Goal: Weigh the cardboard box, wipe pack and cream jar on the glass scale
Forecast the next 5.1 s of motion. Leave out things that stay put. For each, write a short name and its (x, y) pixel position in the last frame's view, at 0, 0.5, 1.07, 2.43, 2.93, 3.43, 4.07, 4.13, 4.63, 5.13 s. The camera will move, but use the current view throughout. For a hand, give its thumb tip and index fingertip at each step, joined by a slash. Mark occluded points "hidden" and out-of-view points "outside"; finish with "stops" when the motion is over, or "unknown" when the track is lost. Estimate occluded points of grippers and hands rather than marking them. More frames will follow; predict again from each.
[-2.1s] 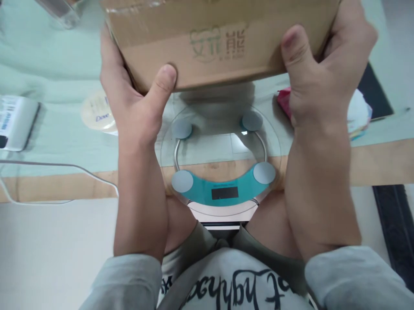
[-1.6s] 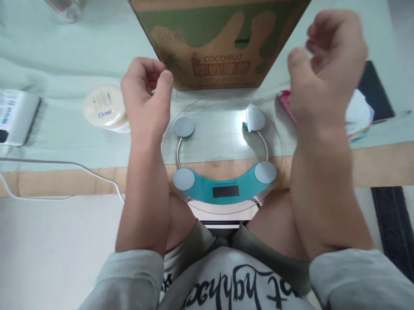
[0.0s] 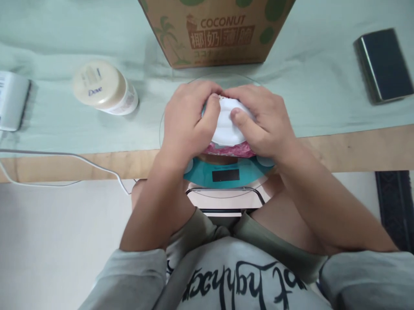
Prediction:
pink wipe pack with white lid: (225, 126) (227, 126) (228, 126) (308, 64) (341, 82) stops
Dove cream jar: (105, 88) (105, 88) (105, 88) (105, 88) (105, 88) (105, 88) (126, 80) (130, 79) (233, 119) (230, 118)
right hand: (229, 112)/(214, 98) (231, 108)/(214, 98) (239, 98)/(221, 99) (294, 77)/outside (278, 70)/(318, 4) (205, 143)/(197, 110) (203, 147)/(207, 83) (202, 144)/(215, 65) (259, 102)/(229, 83) (242, 106)/(222, 93)

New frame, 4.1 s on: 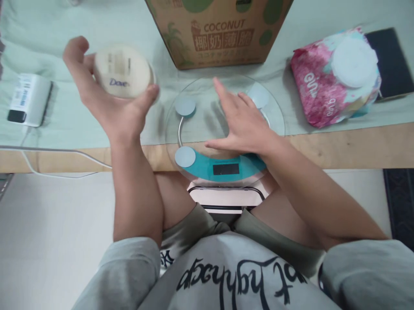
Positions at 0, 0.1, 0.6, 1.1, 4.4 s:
Dove cream jar: (135, 77) (139, 75) (230, 111) (228, 112) hidden
right hand: (204, 142)/(208, 81) (203, 138)/(215, 64) (253, 95)/(227, 80) (239, 102)/(222, 90) unknown

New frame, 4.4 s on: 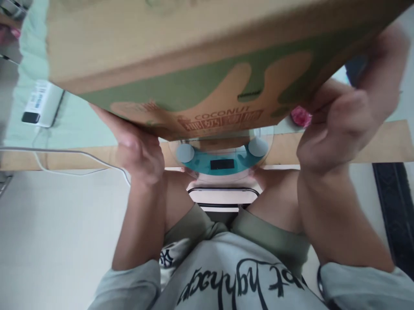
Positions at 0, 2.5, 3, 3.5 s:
brown and green cardboard box: (217, 65) (218, 119) stops
right hand: (344, 108)/(342, 34) (278, 126)/(286, 145) (275, 126)/(285, 143) (276, 126)/(281, 143)

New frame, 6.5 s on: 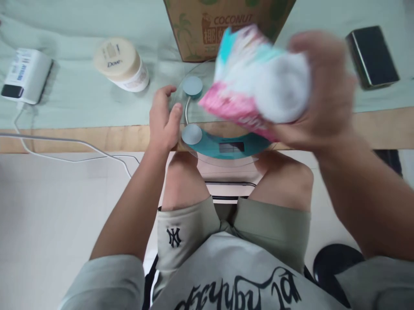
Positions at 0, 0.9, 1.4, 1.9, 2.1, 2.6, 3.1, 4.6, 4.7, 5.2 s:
pink wipe pack with white lid: (256, 86) (232, 113) (232, 115) (323, 65) (328, 81) (335, 80) stops
Dove cream jar: (122, 65) (122, 65) (122, 65) (122, 65) (122, 65) (122, 65) (157, 48) (228, 97) stops
left hand: (179, 105)/(175, 89) (235, 108)/(231, 88) (231, 108)/(232, 85) (123, 95)/(125, 65) (100, 76)/(95, 66) (121, 61)/(80, 41) (177, 107)/(141, 23) (205, 103)/(216, 95) (206, 104)/(215, 87) (234, 122)/(218, 60)
right hand: (258, 120)/(290, 37) (231, 130)/(224, 87) (229, 132)/(219, 88) (303, 85)/(359, 22) (315, 87)/(377, 38) (218, 135)/(230, 93) (219, 132)/(235, 83) (224, 130)/(235, 91) stops

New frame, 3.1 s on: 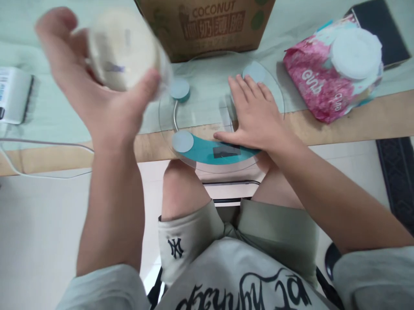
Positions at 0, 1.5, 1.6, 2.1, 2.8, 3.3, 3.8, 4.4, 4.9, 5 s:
pink wipe pack with white lid: (333, 71) (333, 71) (333, 71) (333, 71) (333, 71) (333, 71) (272, 91) (219, 108) (227, 111) (227, 112)
Dove cream jar: (126, 53) (218, 98) (218, 98) (218, 96) (107, 84) (108, 77) stops
left hand: (159, 117)/(101, 27) (194, 106)/(205, 96) (195, 108)/(203, 89) (225, 127)/(200, 59) (114, 89)/(91, 83) (220, 117)/(226, 101) (221, 112)/(221, 91) (191, 113)/(187, 51) (218, 116)/(225, 77) (219, 116)/(225, 80)
right hand: (212, 136)/(225, 81) (217, 134)/(226, 90) (218, 133)/(226, 89) (216, 135)/(227, 88) (216, 133)/(223, 87) (324, 60)/(352, 20) unknown

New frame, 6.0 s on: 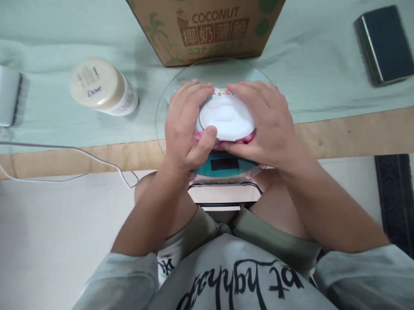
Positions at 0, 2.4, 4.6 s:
brown and green cardboard box: (208, 30) hidden outside
pink wipe pack with white lid: (224, 119) (318, 105) (318, 105)

